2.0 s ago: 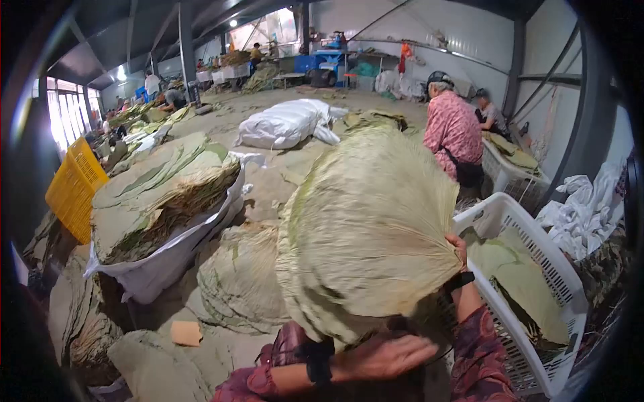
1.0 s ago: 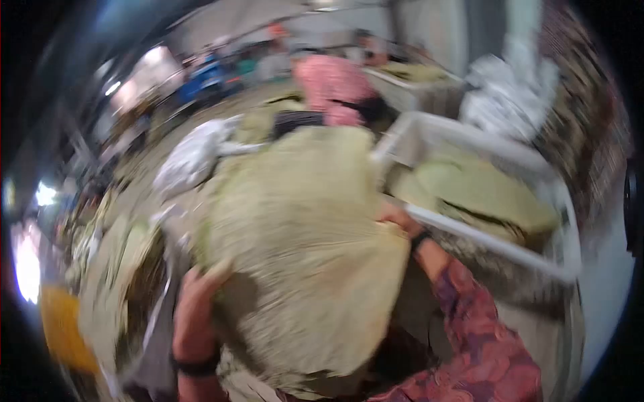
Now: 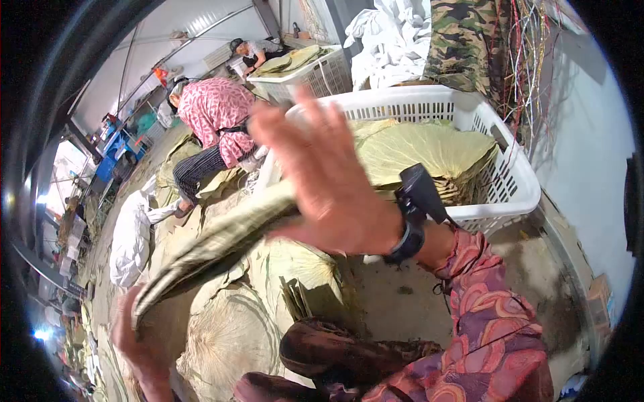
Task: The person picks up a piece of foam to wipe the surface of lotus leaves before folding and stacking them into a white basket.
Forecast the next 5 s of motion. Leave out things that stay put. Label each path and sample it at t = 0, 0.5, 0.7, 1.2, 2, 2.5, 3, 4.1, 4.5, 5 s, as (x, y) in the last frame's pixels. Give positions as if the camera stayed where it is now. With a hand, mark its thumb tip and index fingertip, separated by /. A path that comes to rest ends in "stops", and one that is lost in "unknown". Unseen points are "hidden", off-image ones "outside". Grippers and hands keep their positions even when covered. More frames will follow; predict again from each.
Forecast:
thick stack of dried lotus leaves: (216, 246) (221, 195) (271, 127) (351, 161) hidden hidden hidden (230, 247) stops
pale orange foam piece: outside outside outside outside outside outside outside (168, 393) (161, 373) (155, 372)
left hand: (139, 315)/(129, 288) (140, 280)/(87, 261) (145, 335)/(114, 321) outside outside outside outside outside/(176, 390) (165, 394)/(180, 373) (155, 400)/(162, 373)
right hand: (263, 224)/(268, 114) (268, 154)/(263, 150) (330, 117)/(326, 119) (384, 154)/(380, 156) (258, 209)/(257, 196) (196, 324)/(195, 313) (206, 347)/(206, 341) (173, 392)/(169, 390) (176, 386)/(164, 383) (176, 384)/(164, 382)

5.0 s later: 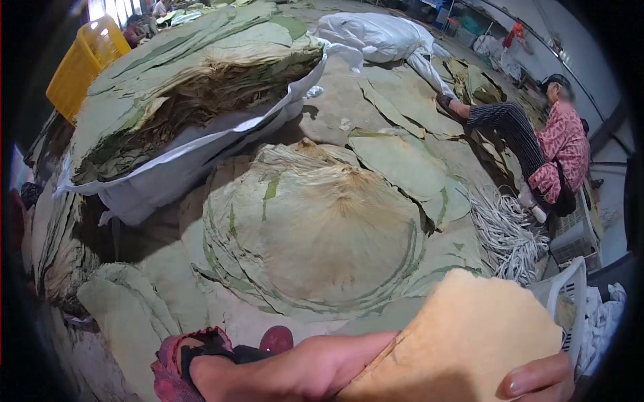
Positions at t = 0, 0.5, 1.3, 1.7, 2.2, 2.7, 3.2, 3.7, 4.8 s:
pale orange foam piece: (468, 347) (451, 336) (341, 324) (256, 279) (177, 257) (185, 264) (200, 264) stops
thin bunch of dried lotus leaves: (367, 357) (367, 357) (367, 357) (367, 357) (367, 357) (367, 357) (367, 357) (367, 357) (392, 343)
folded dried lotus leaf: (337, 246) (337, 246) (337, 246) (337, 246) (337, 246) (337, 246) (337, 246) (337, 246) (350, 251)
left hand: outside/(460, 362) outside/(478, 362) (286, 351)/(355, 304) (232, 294)/(250, 276) (174, 267)/(181, 262) (178, 279)/(182, 277) (319, 222)/(319, 208) (343, 213)/(345, 202) (347, 215)/(351, 201)
right hand: outside outside (375, 387)/(371, 394) (329, 310)/(309, 300) (386, 303)/(383, 297) (391, 313)/(390, 308) (417, 302)/(417, 292) (439, 299)/(438, 293) (411, 365)/(410, 360)

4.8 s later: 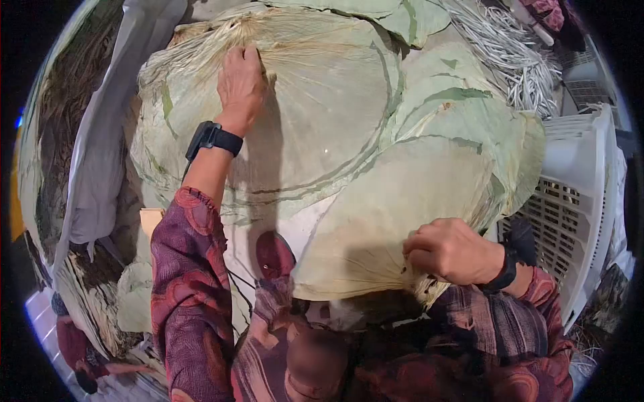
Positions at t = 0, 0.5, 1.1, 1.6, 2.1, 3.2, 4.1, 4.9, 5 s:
thin bunch of dried lotus leaves: (392, 221) (406, 224) (406, 224) (431, 180) (404, 216) (387, 217) (405, 206) (389, 199) (390, 198)
folded dried lotus leaf: (297, 111) (300, 116) (382, 166) (348, 185) (310, 119) (290, 102) (378, 210) hidden hidden
folded dried lotus leaf: hidden hidden hidden hidden hidden hidden (288, 91) (311, 91) (313, 90)
left hand: (261, 71)/(255, 53) (289, 111)/(288, 100) (358, 195)/(360, 192) (319, 146)/(324, 146) (265, 123)/(269, 123) (262, 74)/(261, 58) (350, 216)/(369, 184) (285, 62)/(275, 47) (284, 61)/(276, 47)
right hand: (420, 264)/(416, 256) (426, 300)/(412, 269) (412, 205)/(416, 174) (437, 234)/(438, 228) (441, 262)/(436, 254) (421, 260)/(430, 243) (429, 250)/(428, 244) (421, 240)/(417, 232) (420, 241)/(417, 233)

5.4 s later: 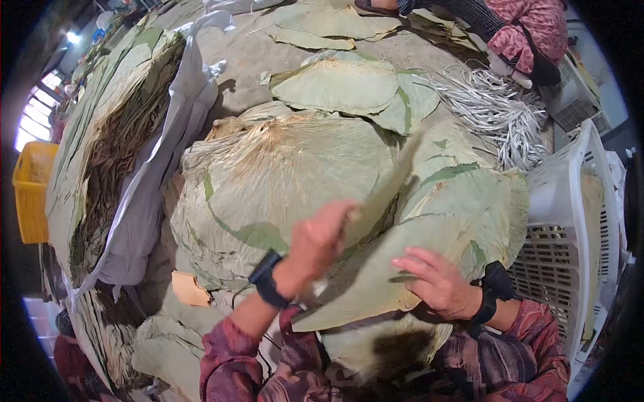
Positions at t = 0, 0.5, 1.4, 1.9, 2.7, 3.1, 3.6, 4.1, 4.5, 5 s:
thin bunch of dried lotus leaves: (387, 276) (397, 263) (378, 266) (496, 105) (374, 276) (379, 285) (394, 284) (347, 321) (335, 316) (343, 308)
folded dried lotus leaf: (380, 201) (384, 274) hidden hidden hidden hidden hidden hidden hidden hidden
folded dried lotus leaf: (297, 176) (297, 176) (298, 178) (362, 249) hidden hidden hidden hidden hidden hidden
folded dried lotus leaf: hidden hidden hidden hidden (314, 190) (314, 189) (404, 270) (170, 300) (134, 382) (166, 354)
left hand: (338, 225)/(353, 201) (377, 330)/(383, 292) (279, 139)/(272, 127) (378, 302)/(390, 288) (287, 140)/(275, 129) (294, 148)/(284, 132) (368, 332)/(374, 320) (138, 321)/(139, 310) (150, 383)/(149, 374) (157, 341)/(146, 339)
right hand: (417, 294)/(419, 287) (417, 294)/(415, 291) (427, 291)/(408, 279) (544, 214)/(556, 199) (411, 301)/(402, 291) (415, 308)/(406, 302) (413, 326)/(404, 319) (404, 324)/(390, 315) (395, 322)/(380, 314) (390, 316)/(378, 306)

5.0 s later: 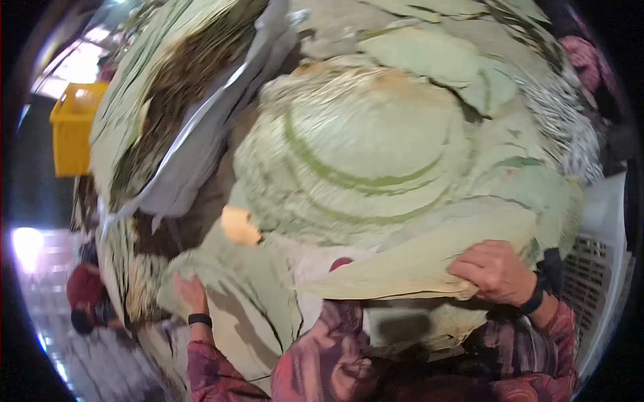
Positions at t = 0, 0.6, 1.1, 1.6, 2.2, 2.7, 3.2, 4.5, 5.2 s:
thin bunch of dried lotus leaves: (423, 261) (454, 244) (527, 160) (461, 202) (457, 228) (460, 230) (496, 229) (452, 253) (462, 246)
folded dried lotus leaf: hidden hidden hidden hidden (398, 125) (405, 106) (459, 222) hidden hidden
folded dried lotus leaf: hidden hidden hidden hidden hidden hidden hidden (396, 116) (411, 120)
left hand: (191, 276)/(179, 273) (379, 85)/(380, 71) (398, 117)/(400, 102) (398, 154)/(400, 155) (391, 78)/(392, 74) (408, 96)/(412, 90) (444, 268)/(449, 249) (424, 225)/(434, 211) (377, 100)/(384, 80)
right hand: (465, 278)/(457, 264) (483, 275)/(473, 263) (572, 212)/(578, 198) (507, 247)/(504, 229) (477, 260)/(474, 253) (477, 262)/(473, 253) (471, 261)/(470, 252) (469, 293)/(470, 287) (479, 282)/(470, 270)

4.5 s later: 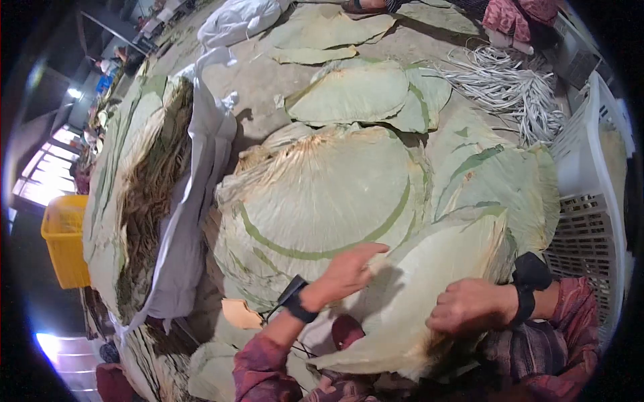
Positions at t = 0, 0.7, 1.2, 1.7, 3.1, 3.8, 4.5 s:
thin bunch of dried lotus leaves: (418, 296) (427, 286) (430, 285) (457, 276) (409, 273) (449, 268) (406, 278)
folded dried lotus leaf: (327, 191) (344, 186) (347, 174) (430, 249) hidden hidden hidden
folded dried lotus leaf: hidden hidden hidden (334, 198) (328, 194) (412, 264) hidden
left hand: (385, 280)/(393, 261) (312, 174)/(311, 153) (312, 152)/(312, 139) (402, 311)/(417, 284) (298, 153)/(297, 145) (406, 321)/(410, 304) (309, 153)/(305, 140)
right hand: (446, 325)/(445, 321) (455, 311)/(441, 305) (455, 308)/(446, 301) (453, 306)/(448, 300) (437, 290)/(430, 285) (438, 306)/(435, 297) (441, 296)/(433, 291)

